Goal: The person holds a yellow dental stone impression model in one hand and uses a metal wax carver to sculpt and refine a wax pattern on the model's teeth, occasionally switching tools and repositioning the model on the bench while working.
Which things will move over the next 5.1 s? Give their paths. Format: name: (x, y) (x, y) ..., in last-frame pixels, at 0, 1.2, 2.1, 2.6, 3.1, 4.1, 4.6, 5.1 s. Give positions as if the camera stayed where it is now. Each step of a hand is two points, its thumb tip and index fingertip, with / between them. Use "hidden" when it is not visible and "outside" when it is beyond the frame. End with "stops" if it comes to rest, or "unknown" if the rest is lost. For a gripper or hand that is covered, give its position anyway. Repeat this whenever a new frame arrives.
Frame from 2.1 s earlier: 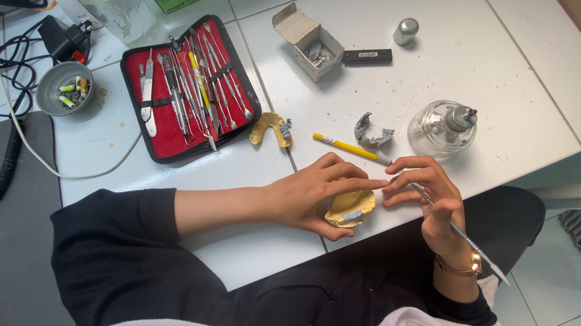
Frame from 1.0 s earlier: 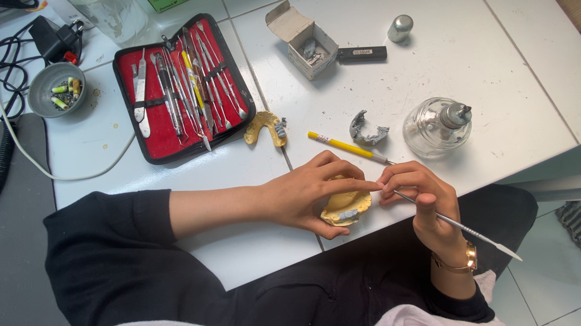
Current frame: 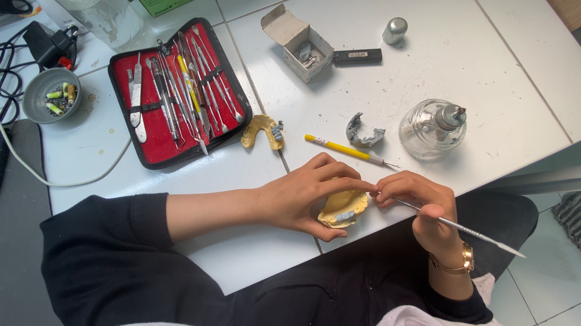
metal wax carver: (450, 223) (442, 225) (442, 238) (400, 248) (399, 241) (406, 245) stops
left hand: (337, 236)/(371, 190) (337, 236)/(367, 188) (340, 235)/(363, 185) (342, 232)/(360, 183) (343, 229)/(362, 183) stops
right hand: (438, 212)/(383, 194) (379, 195)/(393, 193) (385, 206)/(395, 201) (357, 223)/(380, 220) (360, 221)/(378, 217) (362, 225)/(377, 221) stops

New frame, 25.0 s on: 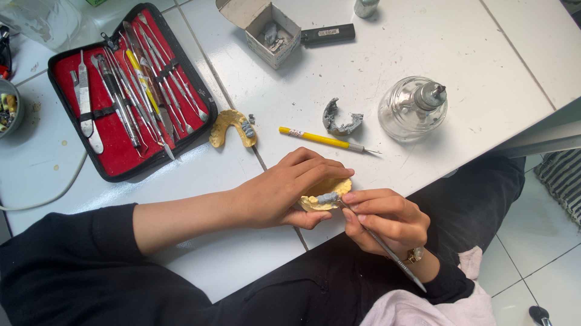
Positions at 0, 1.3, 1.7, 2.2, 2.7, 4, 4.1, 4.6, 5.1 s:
yellow dental stone model with blue wax teeth: (325, 193) (314, 197) (314, 199) (315, 200) (315, 200) (315, 201) (315, 202) (314, 202) (317, 195)
metal wax carver: (382, 245) (372, 245) (369, 246) (372, 249) (369, 247) (369, 249) stops
left hand: (327, 223)/(348, 173) (325, 224)/(332, 172) (324, 233)/(334, 175) (326, 233)/(332, 176) (326, 235)/(332, 177) (327, 235)/(331, 177) (326, 234)/(330, 178) (326, 234)/(334, 177) (326, 225)/(346, 168)
right hand: (345, 213)/(364, 217) (335, 212)/(351, 217) (331, 215)/(348, 218) (334, 214)/(348, 221) (332, 215)/(349, 220) (333, 214)/(351, 222) (333, 214)/(350, 223) (333, 215)/(350, 224) (337, 223)/(357, 226)

